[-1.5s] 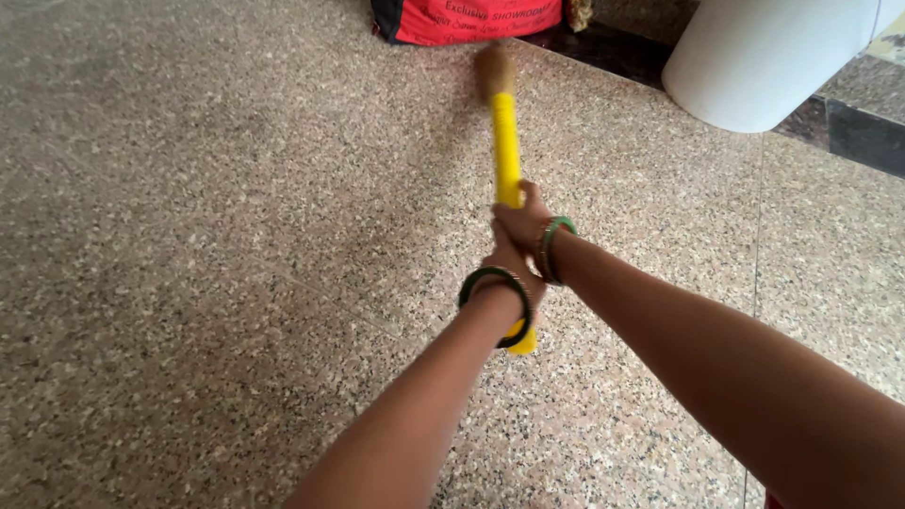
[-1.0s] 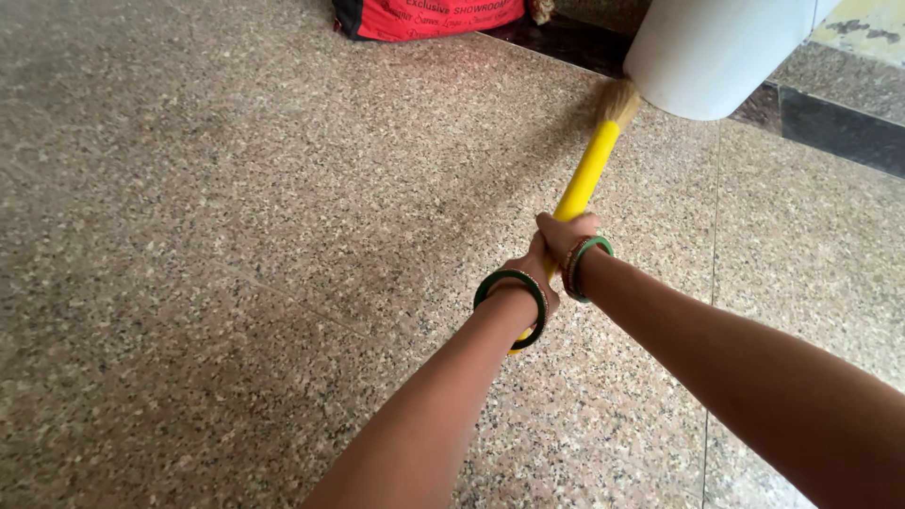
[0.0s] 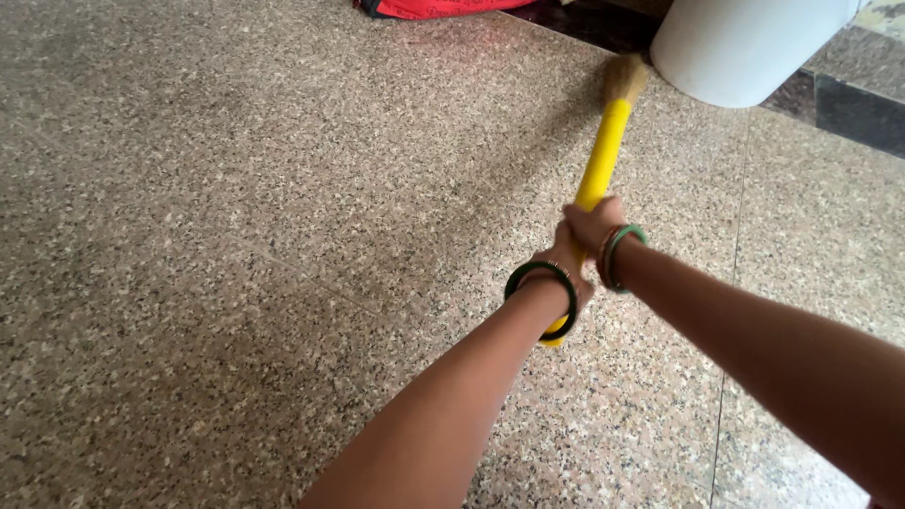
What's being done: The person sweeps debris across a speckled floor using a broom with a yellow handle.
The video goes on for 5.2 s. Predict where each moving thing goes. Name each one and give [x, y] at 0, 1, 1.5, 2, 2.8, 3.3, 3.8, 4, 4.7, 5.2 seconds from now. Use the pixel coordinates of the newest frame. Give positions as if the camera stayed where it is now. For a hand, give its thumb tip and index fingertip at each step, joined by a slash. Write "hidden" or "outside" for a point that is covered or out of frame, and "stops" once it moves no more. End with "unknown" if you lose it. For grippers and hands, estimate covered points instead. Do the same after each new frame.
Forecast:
grass broom with yellow handle: [604, 153] [586, 147] [625, 136] [606, 92] [633, 151] [547, 132] [614, 167] [610, 172] [625, 145] [654, 160]
left hand: [580, 287]/[563, 217] [545, 270]/[536, 212] [641, 264]/[620, 222] [629, 216]/[592, 164] [626, 266]/[596, 202] [584, 236]/[537, 190] [598, 281]/[571, 234] [596, 292]/[572, 229] [642, 214]/[612, 188] [641, 254]/[621, 214]
right hand: [566, 209]/[596, 210] [528, 196]/[558, 194] [591, 184]/[616, 188] [579, 157]/[580, 166] [597, 196]/[608, 208] [532, 193]/[553, 181] [576, 228]/[590, 241] [576, 232]/[596, 238] [609, 189]/[629, 166] [624, 206]/[643, 207]

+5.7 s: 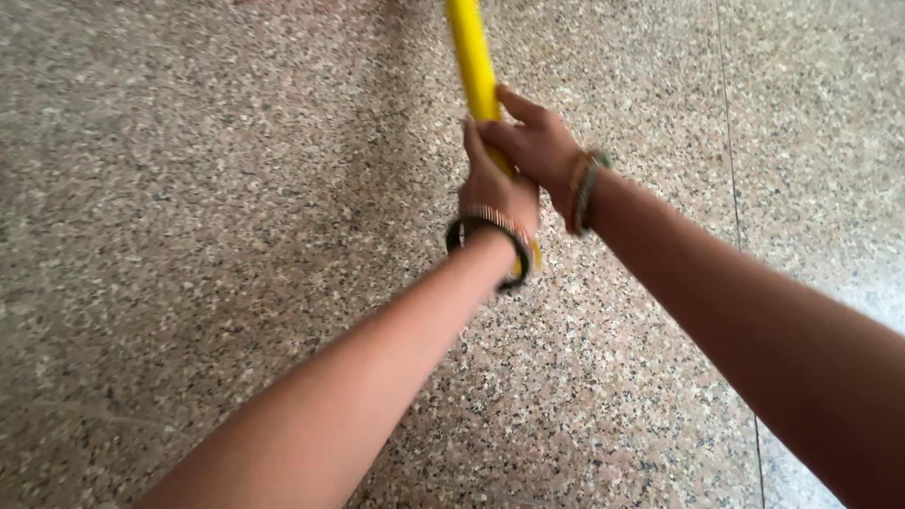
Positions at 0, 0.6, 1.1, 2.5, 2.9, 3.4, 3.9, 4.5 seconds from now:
grass broom with yellow handle: [475, 68] [561, 77] [463, 73] [442, 149] [526, 170] [278, 181] [262, 143] [425, 153]
left hand: [524, 163]/[466, 115] [563, 176]/[531, 139] [459, 232]/[427, 170] [441, 336]/[413, 282] [469, 369]/[450, 316] [402, 370]/[334, 329] [394, 247]/[378, 242] [518, 307]/[483, 300]
right hand: [483, 128]/[497, 91] [533, 138]/[575, 127] [423, 153]/[426, 178] [391, 270]/[406, 271] [440, 295]/[447, 303] [312, 348]/[332, 336] [314, 245]/[341, 227] [440, 272]/[465, 262]

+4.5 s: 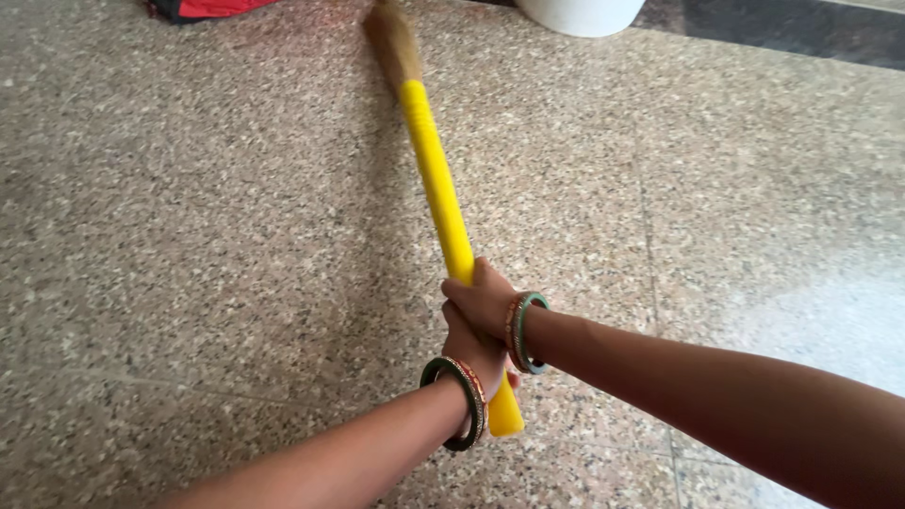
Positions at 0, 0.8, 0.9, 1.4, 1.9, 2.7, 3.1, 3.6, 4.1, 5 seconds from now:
grass broom with yellow handle: [437, 181] [623, 233] [605, 215] [459, 213] [607, 196] [621, 201] [705, 233] [734, 222] [675, 237] [745, 262]
left hand: [514, 317]/[483, 312] [574, 382]/[558, 343] [566, 376]/[544, 336] [516, 375]/[462, 345] [560, 353]/[547, 299] [609, 401]/[561, 311] [698, 399]/[654, 348] [771, 416]/[712, 369] [757, 437]/[725, 415] [746, 292]/[706, 280]
right hand: [445, 286]/[467, 280] [548, 316]/[550, 331] [531, 323]/[535, 333] [451, 337]/[467, 344] [541, 268]/[551, 267] [563, 301]/[579, 283] [646, 320]/[661, 307] [697, 338]/[708, 312] [669, 343]/[672, 320] [729, 379]/[740, 349]

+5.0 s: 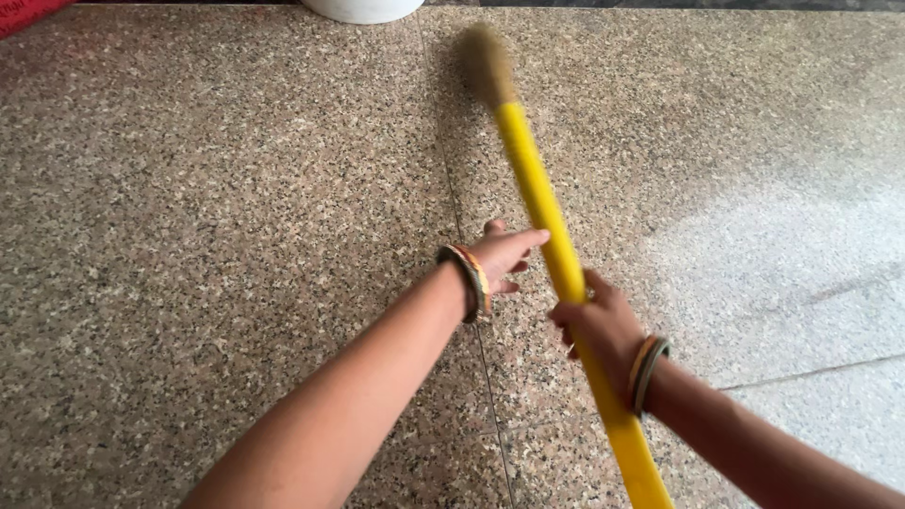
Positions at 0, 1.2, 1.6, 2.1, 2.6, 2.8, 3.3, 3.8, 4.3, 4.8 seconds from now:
grass broom with yellow handle: [543, 209] [586, 228] [499, 329] [633, 240] [534, 165] [516, 168] [628, 188] [539, 172] [589, 165] [600, 94]
left hand: [548, 237]/[523, 232] [678, 275]/[619, 266] [580, 355]/[533, 350] [701, 298]/[631, 284] [583, 218]/[559, 229] [563, 214]/[548, 223] [692, 228]/[673, 239] [602, 176]/[566, 208] [651, 193]/[624, 217] [639, 139]/[600, 145]
right hand: [550, 320]/[560, 287] [693, 358]/[697, 328] [617, 439]/[618, 407] [680, 367]/[691, 368] [576, 283]/[578, 293] [577, 277]/[579, 286] [689, 283]/[700, 295] [649, 241]/[661, 221] [669, 254]/[686, 259] [647, 206]/[662, 182]

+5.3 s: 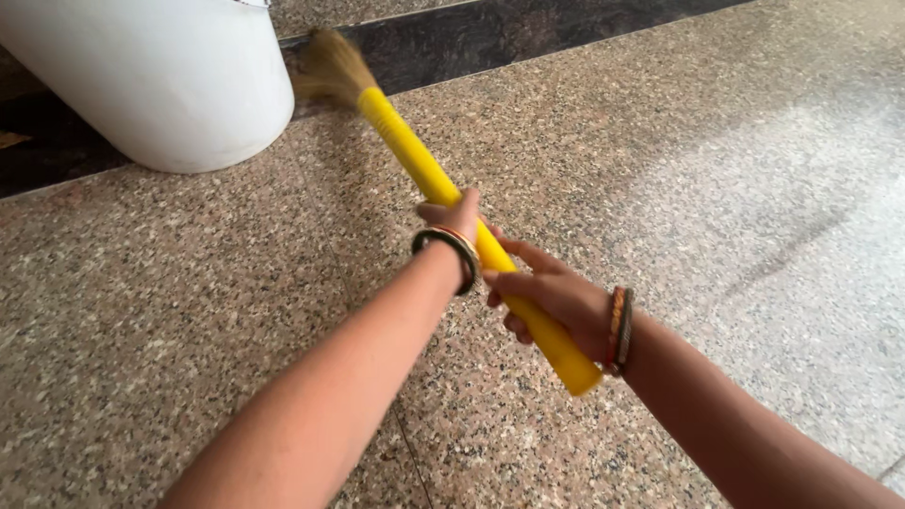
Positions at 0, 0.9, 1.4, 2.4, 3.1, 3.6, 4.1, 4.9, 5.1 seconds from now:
grass broom with yellow handle: [421, 167] [640, 222] [641, 240] [558, 267] [634, 262] [569, 291] [696, 270] [463, 238] [526, 227]
left hand: [468, 194]/[443, 205] [627, 303]/[607, 242] [610, 327]/[599, 249] [554, 361]/[522, 292] [607, 389]/[589, 308] [591, 395]/[562, 350] [665, 371]/[648, 308] [528, 315]/[466, 287] [568, 305]/[511, 265]
right hand: [491, 284]/[486, 250] [595, 315]/[587, 317] [579, 351]/[581, 327] [555, 290]/[532, 308] [587, 291]/[586, 305] [544, 333]/[544, 354] [647, 288]/[631, 304] [559, 354]/[544, 391] [581, 349]/[563, 379]

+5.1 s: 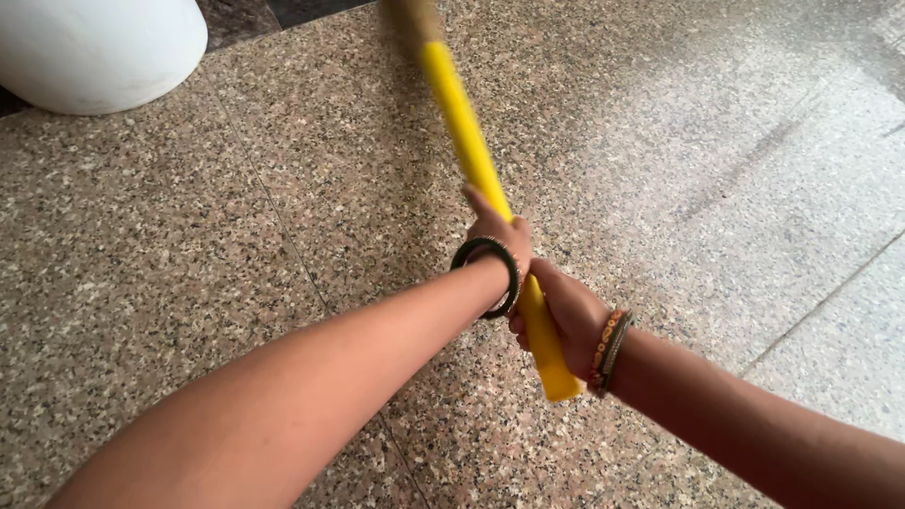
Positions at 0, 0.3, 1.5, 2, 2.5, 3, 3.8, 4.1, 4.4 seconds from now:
grass broom with yellow handle: [470, 141] [551, 149] [494, 89] [649, 122] [707, 207] [627, 122] [609, 196] [651, 206] [621, 149]
left hand: [515, 222]/[458, 186] [579, 241]/[526, 188] [535, 126]/[476, 114] [651, 200]/[611, 148] [670, 299]/[658, 215] [604, 224]/[582, 145] [573, 294]/[555, 225] [624, 296]/[598, 234] [601, 239]/[573, 182]
right hand: [528, 262]/[510, 292] [579, 281]/[554, 308] [543, 212]/[538, 228] [592, 257]/[575, 272] [566, 317]/[564, 321] [507, 303]/[509, 300] [570, 234]/[547, 261] [606, 229]/[588, 250] [580, 164]/[569, 183]

